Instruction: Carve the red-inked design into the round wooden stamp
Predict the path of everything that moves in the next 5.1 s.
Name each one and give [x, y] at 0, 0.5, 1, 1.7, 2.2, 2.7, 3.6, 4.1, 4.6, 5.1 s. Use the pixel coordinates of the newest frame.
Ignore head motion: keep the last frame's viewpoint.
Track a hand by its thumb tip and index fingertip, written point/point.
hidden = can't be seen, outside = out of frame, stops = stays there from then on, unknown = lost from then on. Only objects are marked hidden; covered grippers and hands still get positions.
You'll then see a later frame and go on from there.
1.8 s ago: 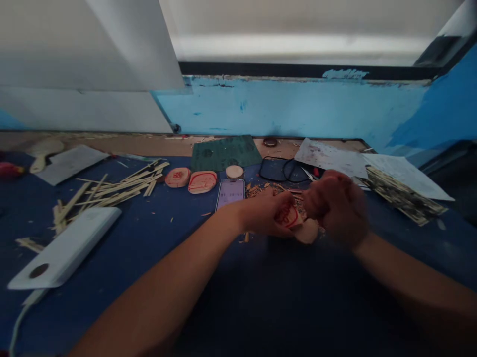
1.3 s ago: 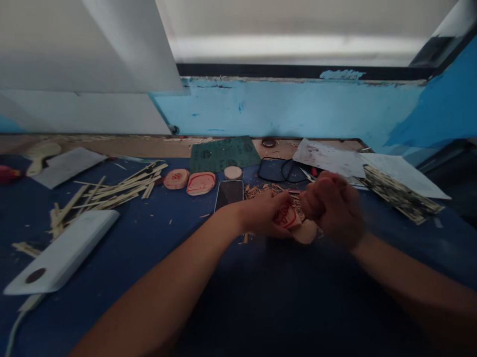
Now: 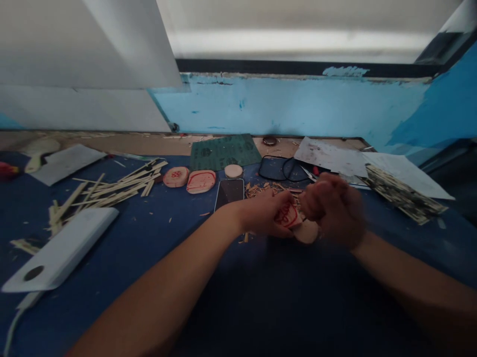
small wood carving tool: [301, 201] [301, 201] [297, 202] [302, 202] [298, 201] [297, 202] [303, 202] [303, 203] [295, 199] [307, 211]
right hand: [317, 179]/[326, 204] [313, 183]/[323, 207] [312, 183]/[321, 205] [311, 183]/[321, 205] [313, 178]/[326, 200] [312, 183]/[325, 205] [311, 181]/[322, 204] [311, 179]/[323, 200] [307, 180]/[320, 201] [304, 179]/[316, 193]

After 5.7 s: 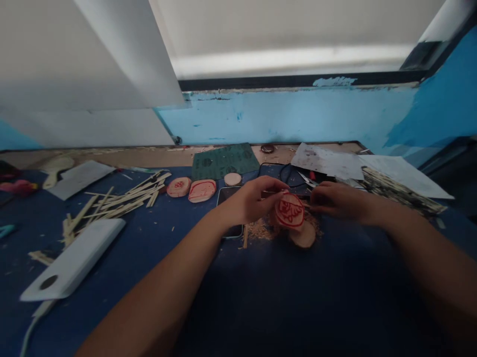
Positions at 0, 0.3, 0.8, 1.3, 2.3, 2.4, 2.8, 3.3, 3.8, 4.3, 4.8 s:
round wooden stamp with red design: [289, 210] [287, 213] [286, 217] [289, 217] [286, 217] [286, 217] [285, 219] [285, 217] [287, 216] [288, 220] [286, 216]
small wood carving tool: [309, 202] [307, 198] [313, 184] [303, 202] [303, 202] [302, 201] [301, 201] [301, 202] [301, 203] [300, 207] [299, 203]
left hand: [286, 198]/[291, 191] [289, 206]/[290, 198] [289, 209]/[291, 204] [298, 234]/[306, 219] [298, 240]/[303, 218] [297, 240]/[303, 219] [296, 241]/[303, 220] stops
right hand: [313, 208]/[311, 206] [315, 206]/[314, 208] [311, 189]/[308, 186] [319, 182]/[336, 208] [308, 192]/[324, 224] [305, 193]/[321, 224] [303, 194]/[318, 227] [302, 196]/[319, 228] [303, 198]/[320, 230] [305, 193]/[326, 225] [302, 195]/[322, 226]

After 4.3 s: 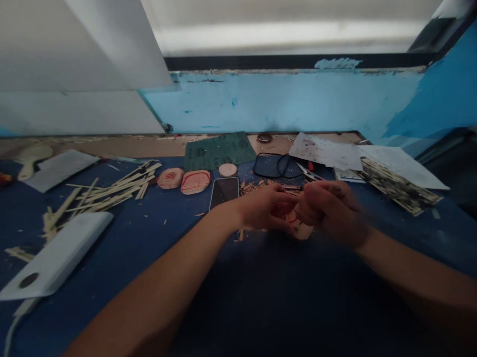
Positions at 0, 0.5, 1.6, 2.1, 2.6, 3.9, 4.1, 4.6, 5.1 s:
right hand: [306, 182]/[326, 215] [303, 184]/[322, 217] [300, 186]/[318, 218] [314, 174]/[340, 213] [301, 181]/[323, 214] [296, 186]/[315, 216] [300, 180]/[321, 212] [298, 184]/[319, 216] [296, 187]/[318, 220]

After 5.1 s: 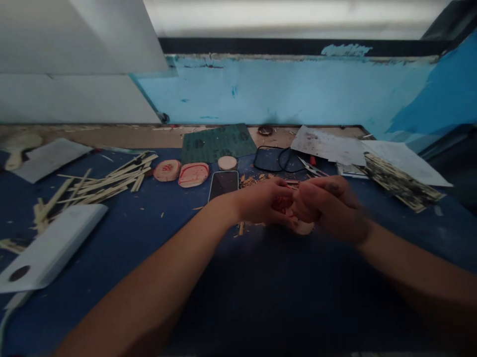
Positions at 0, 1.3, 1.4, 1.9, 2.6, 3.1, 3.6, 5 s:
round wooden stamp with red design: [283, 204] [284, 201] [286, 205] [285, 204] [283, 201] [283, 201] [268, 184] [284, 206]
small wood carving tool: [298, 190] [299, 188] [302, 190] [299, 190] [299, 181] [300, 175] [294, 189] [317, 187]
left hand: [295, 227]/[298, 211] [294, 227]/[298, 212] [294, 227]/[298, 211] [293, 225]/[297, 212] [283, 223]/[295, 192] [284, 225]/[295, 186] [274, 207]/[277, 169] [287, 231]/[299, 190]
right hand: [302, 182]/[324, 217] [302, 182]/[326, 217] [302, 183]/[325, 219] [301, 186]/[323, 218] [313, 168]/[324, 197] [297, 184]/[292, 172] [288, 194]/[288, 190] [326, 165]/[321, 186]

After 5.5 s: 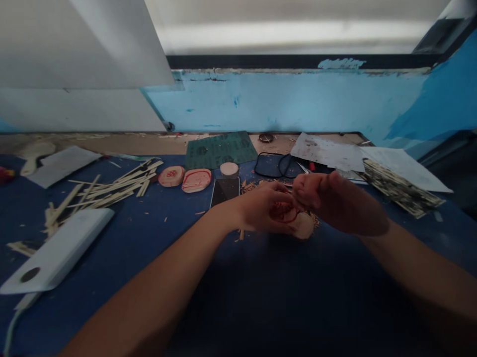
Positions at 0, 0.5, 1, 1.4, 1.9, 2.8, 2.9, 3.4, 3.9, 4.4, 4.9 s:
small wood carving tool: [309, 206] [308, 214] [302, 192] [302, 190] [297, 195] [302, 211] [301, 211] [299, 187] [297, 186] [297, 184] [299, 188]
left hand: [292, 233]/[301, 212] [293, 235]/[300, 214] [291, 235]/[298, 216] [292, 234]/[293, 220] [291, 233]/[294, 223] [292, 233]/[300, 220] [292, 233]/[302, 217] [292, 232]/[299, 219] [292, 230]/[301, 217] [291, 232]/[296, 222] [292, 232]/[297, 223]
right hand: [328, 171]/[319, 208] [331, 164]/[332, 203] [333, 162]/[335, 205] [304, 177]/[315, 208] [298, 178]/[314, 210] [302, 177]/[313, 191] [306, 177]/[314, 187] [316, 175]/[331, 208] [311, 168]/[329, 204] [296, 175]/[310, 211] [293, 177]/[309, 213]

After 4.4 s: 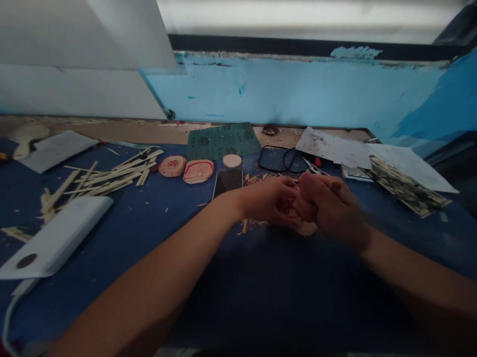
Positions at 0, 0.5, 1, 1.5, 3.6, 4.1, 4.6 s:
right hand: [307, 170]/[318, 207] [303, 172]/[317, 210] [304, 172]/[319, 208] [297, 179]/[311, 216] [299, 178]/[314, 216] [298, 183]/[313, 218] [299, 175]/[315, 206]

